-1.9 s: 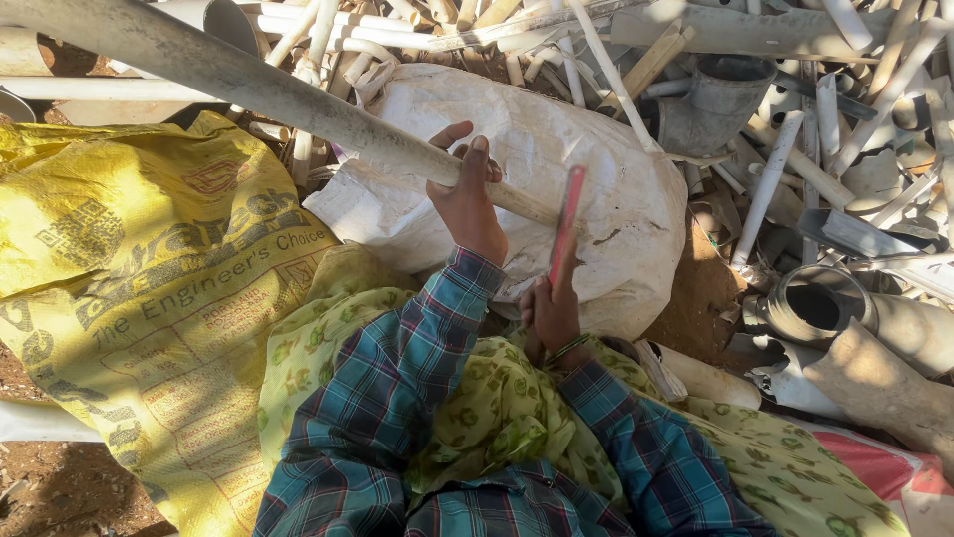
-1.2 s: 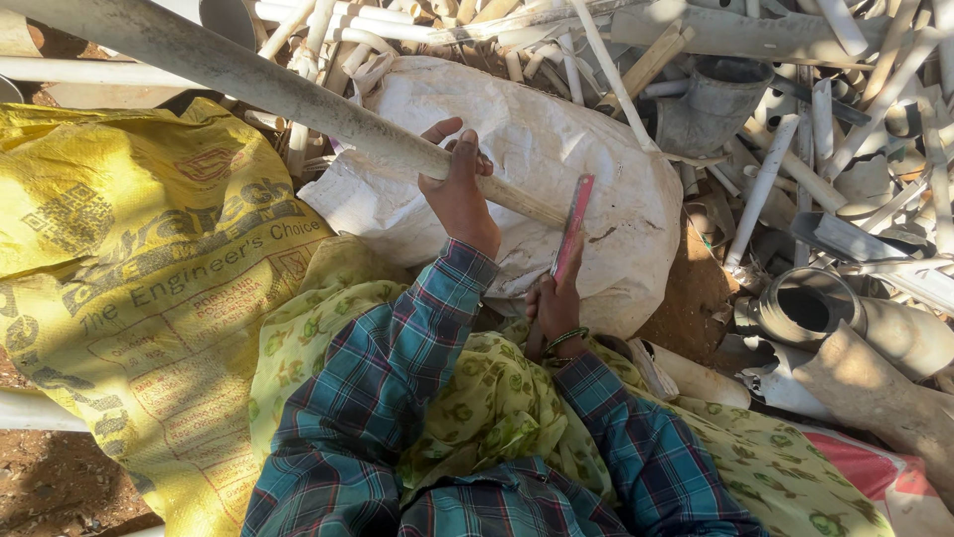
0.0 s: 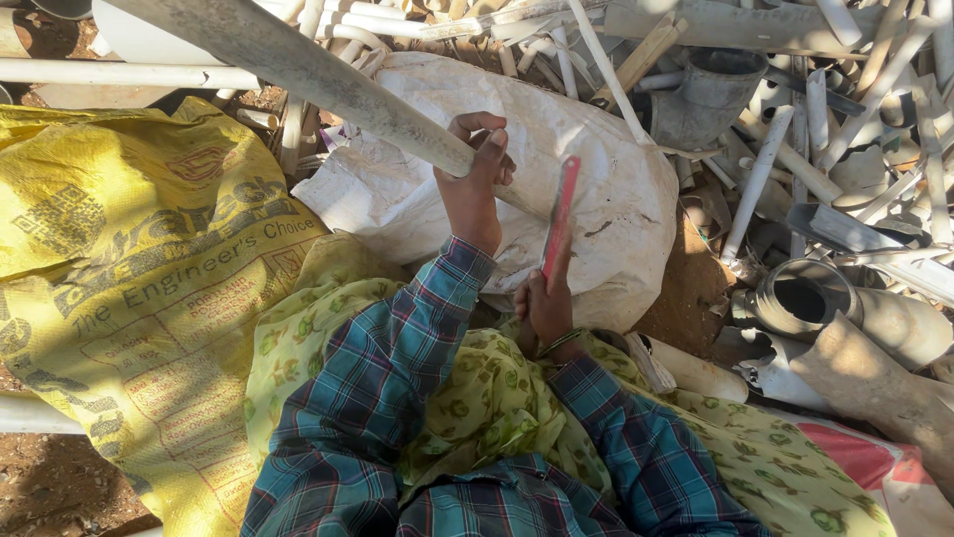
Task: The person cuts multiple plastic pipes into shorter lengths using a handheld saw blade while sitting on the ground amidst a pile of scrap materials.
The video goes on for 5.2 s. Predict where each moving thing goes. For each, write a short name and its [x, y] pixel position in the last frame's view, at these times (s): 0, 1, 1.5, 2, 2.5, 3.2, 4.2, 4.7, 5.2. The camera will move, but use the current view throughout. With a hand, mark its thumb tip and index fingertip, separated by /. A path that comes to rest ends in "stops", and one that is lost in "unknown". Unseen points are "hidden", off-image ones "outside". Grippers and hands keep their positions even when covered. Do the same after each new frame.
long dirty off-white pipe: [358, 101] [323, 99] [437, 61] [395, 74] [407, 77] [417, 142] [381, 241] [324, 254] [366, 249]
red saw blade: [556, 242] [549, 242] [559, 231] [550, 240] [565, 240] [576, 263] [668, 307] [687, 307] [684, 334]
left hand: [501, 135]/[496, 127] [479, 133]/[468, 124] [531, 140]/[524, 135] [489, 125]/[483, 120] [495, 123]/[490, 120] [501, 175]/[499, 161] [543, 270]/[546, 264] [525, 291]/[526, 281] [525, 309]/[522, 295]
right hand: [541, 271]/[575, 226] [530, 274]/[565, 230] [535, 280]/[568, 228] [531, 286]/[565, 234] [541, 280]/[577, 230] [573, 292]/[605, 260] [628, 318]/[607, 334] [642, 336]/[698, 309] [641, 358]/[696, 326]

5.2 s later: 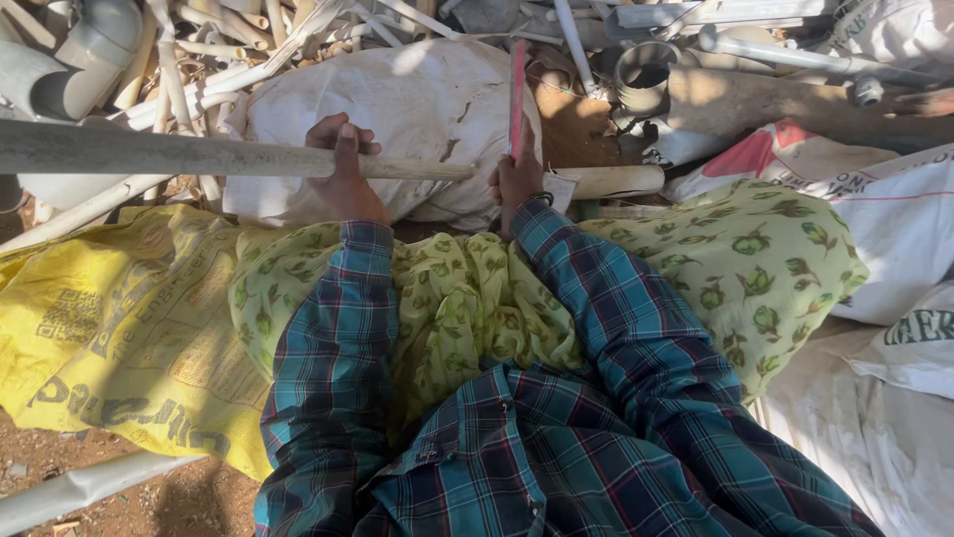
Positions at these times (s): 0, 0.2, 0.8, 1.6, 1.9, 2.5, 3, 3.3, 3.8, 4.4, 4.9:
long dirty off-white pipe: [238, 158] [290, 169] [293, 185] [353, 145] [410, 201] [435, 229] [367, 69] [374, 58] stops
red saw blade: [516, 127] [490, 130] [474, 144] outside [819, 61] [838, 105] outside outside [449, 68] [451, 103] [453, 71]
grey pipe with tee and elbow fittings: [857, 69] [857, 69] [857, 69] [857, 69] [866, 50] [861, 65] outside outside [401, 75] [397, 72] [376, 62]
left hand: [346, 131]/[340, 125] [336, 138]/[331, 133] [324, 151]/[321, 151] [319, 109]/[314, 108] [337, 113]/[335, 116] [362, 125]/[362, 126] [397, 91]/[353, 76] [465, 98]/[467, 78] [368, 126]/[353, 143] [382, 110]/[369, 119] [352, 78]/[374, 97]
right hand: [500, 161]/[521, 118] [486, 169]/[498, 121] [471, 174]/[482, 135] outside [843, 64]/[851, 82] [851, 112]/[870, 103] outside outside [455, 82]/[450, 81] [462, 112]/[455, 105] [452, 94]/[450, 69]

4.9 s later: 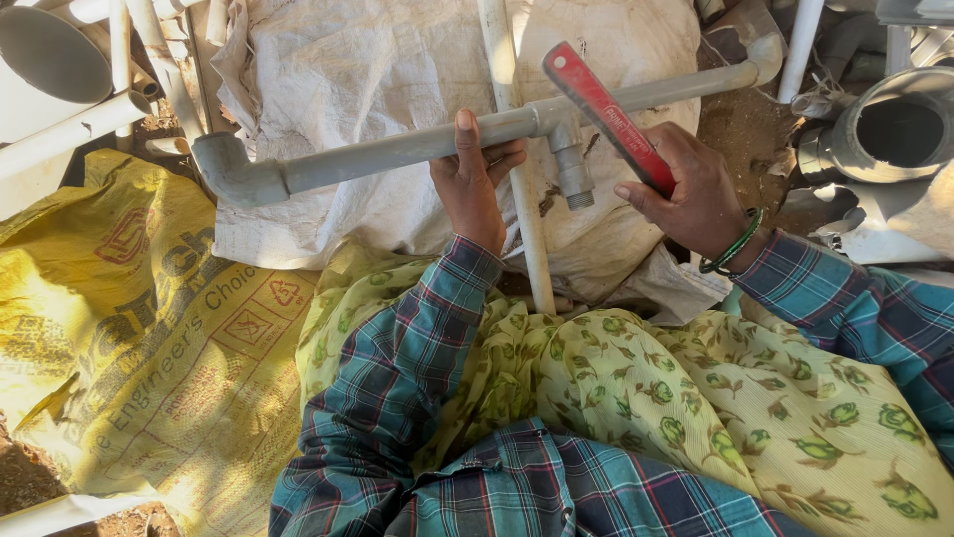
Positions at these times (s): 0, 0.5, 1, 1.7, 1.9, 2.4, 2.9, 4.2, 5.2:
red saw blade: [634, 146] [585, 174] [575, 179] [578, 161] [570, 171] [584, 181] [583, 181] [588, 175] [584, 185]
grey pipe with tee and elbow fittings: [514, 125] [521, 116] [529, 120] [529, 108] [530, 105] [552, 100] stops
left hand: [462, 114]/[486, 128] [453, 112]/[475, 118] [451, 114]/[474, 125] [545, 171]/[572, 180] [546, 174]/[573, 181] [555, 182]/[575, 186] [555, 179]/[576, 182] [556, 177]/[580, 185] [560, 169]/[585, 182]
right hand: [620, 185]/[630, 141] [586, 218]/[612, 183] [581, 214]/[610, 191] [589, 188]/[611, 179] [587, 190]/[606, 181] [576, 208]/[609, 184] [577, 211]/[613, 187] [581, 211]/[619, 177] [586, 203]/[622, 183]

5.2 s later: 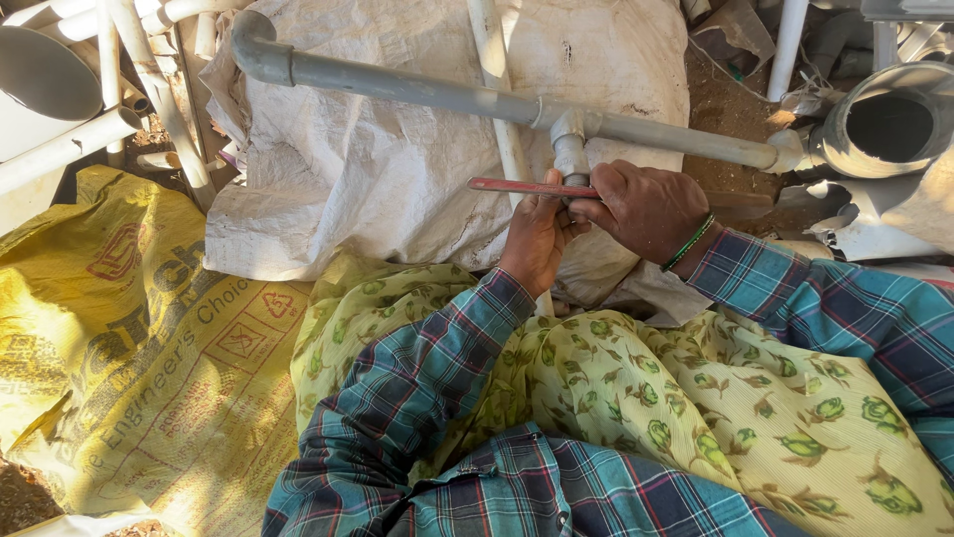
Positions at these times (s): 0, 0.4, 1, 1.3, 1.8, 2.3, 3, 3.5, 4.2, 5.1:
red saw blade: [574, 191] [586, 170] [582, 176] [604, 178] [601, 174] [605, 174] [666, 139] [730, 148] [665, 153] [647, 201]
grey pipe with tee and elbow fittings: [534, 112] [523, 117] [528, 116] [522, 112] [520, 108] [512, 102] [522, 119] [521, 135] [507, 155] [534, 157]
left hand: [551, 176]/[575, 189] [538, 172]/[574, 179] [550, 181]/[577, 187] [538, 176]/[568, 182] [537, 175]/[568, 186] [530, 170]/[563, 180] [543, 186]/[556, 170] [546, 198]/[558, 170] [535, 167]/[554, 178] [600, 194]/[624, 188]
right hand: [577, 209]/[611, 188] [607, 188]/[616, 173] [605, 192]/[611, 174] [619, 194]/[629, 181] [621, 194]/[634, 178] [636, 192]/[645, 177] [665, 168]/[681, 153] [731, 176]/[741, 154] [669, 182]/[678, 161] [636, 264]/[662, 205]

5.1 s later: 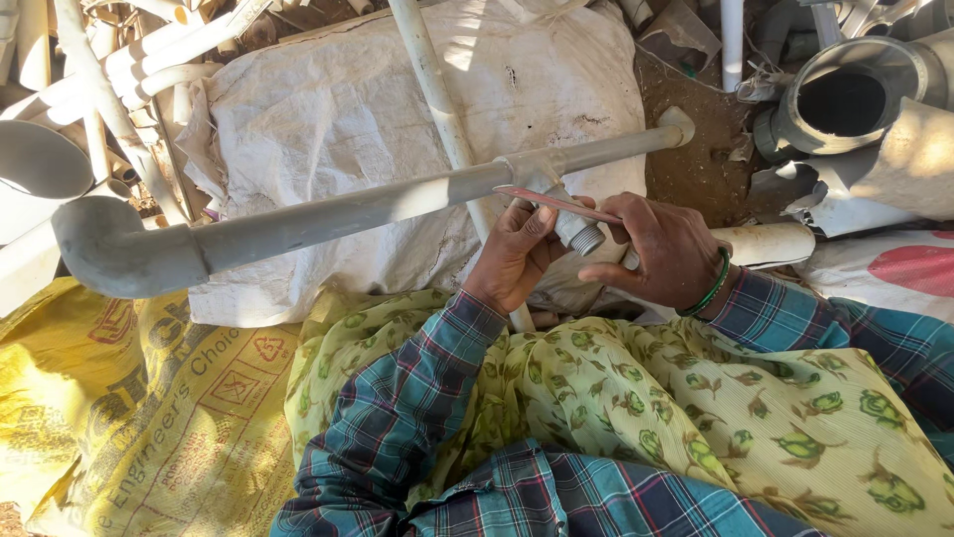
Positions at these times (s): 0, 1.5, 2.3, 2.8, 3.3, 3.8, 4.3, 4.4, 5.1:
long dirty off-white pipe: [443, 112] [443, 112] [443, 112] [443, 112] [443, 112] [447, 148] [420, 99] [397, 116] [247, 234]
red saw blade: [589, 212] [628, 151] [626, 143] [660, 186] outside [420, 77] [677, 126] [682, 158] [518, 221]
grey pipe with tee and elbow fittings: [484, 179] [510, 203] [521, 220] [530, 181] outside outside stops
left hand: [545, 210]/[571, 200] [528, 202]/[530, 198] [560, 230]/[535, 214] [477, 180]/[480, 186] outside [478, 197]/[432, 170] [473, 179]/[456, 153] [455, 172]/[439, 148] [422, 182]/[411, 171]
right hand: [586, 273]/[604, 214] [621, 169]/[609, 167] [625, 177]/[617, 171] [646, 224]/[644, 181] outside [394, 107]/[398, 79] [645, 144]/[653, 100] [660, 170]/[664, 131] [554, 263]/[542, 222]

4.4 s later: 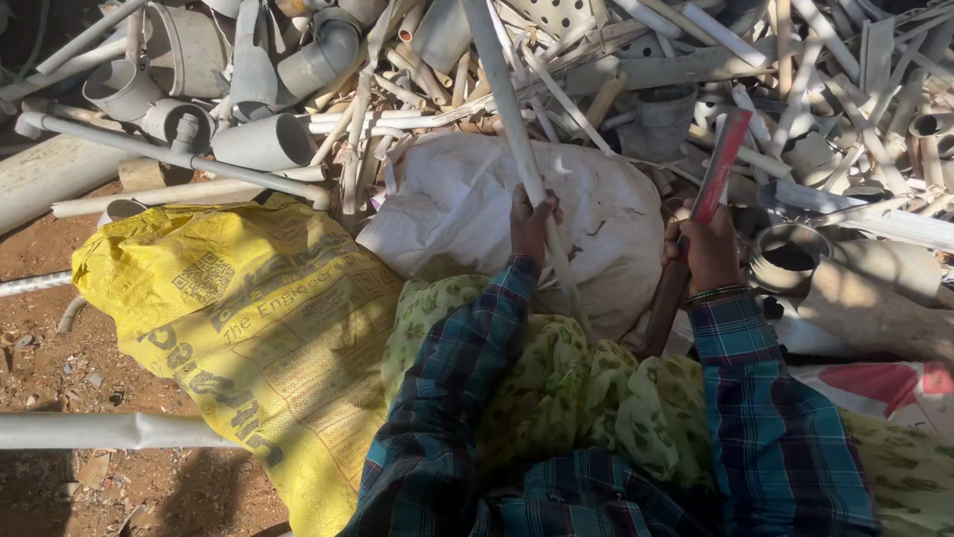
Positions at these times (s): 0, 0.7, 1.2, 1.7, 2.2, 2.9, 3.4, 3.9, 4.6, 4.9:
long dirty off-white pipe: [525, 161] [430, 175] [416, 203] [414, 209] [417, 220] [400, 219] [393, 223] [397, 239] [388, 226] [385, 228]
red saw blade: [701, 216] [585, 240] [576, 216] [615, 225] [598, 218] [586, 237] [597, 235] [563, 228] [600, 236] [522, 228]
left hand: [550, 202]/[543, 187] [546, 179]/[542, 171] [510, 179]/[510, 174] [524, 185]/[526, 178] [489, 189]/[490, 183] [482, 195]/[486, 195] [502, 199]/[502, 193] [514, 212]/[516, 210] [482, 201]/[490, 211] [501, 209]/[499, 210]
right hand: [687, 220]/[691, 200] [601, 280]/[602, 243] [590, 261]/[599, 220] [594, 263]/[609, 227] [587, 264]/[599, 227] [583, 274]/[591, 238] [582, 273]/[595, 237] [565, 273]/[575, 233] [591, 275]/[597, 241] [543, 277]/[548, 240]

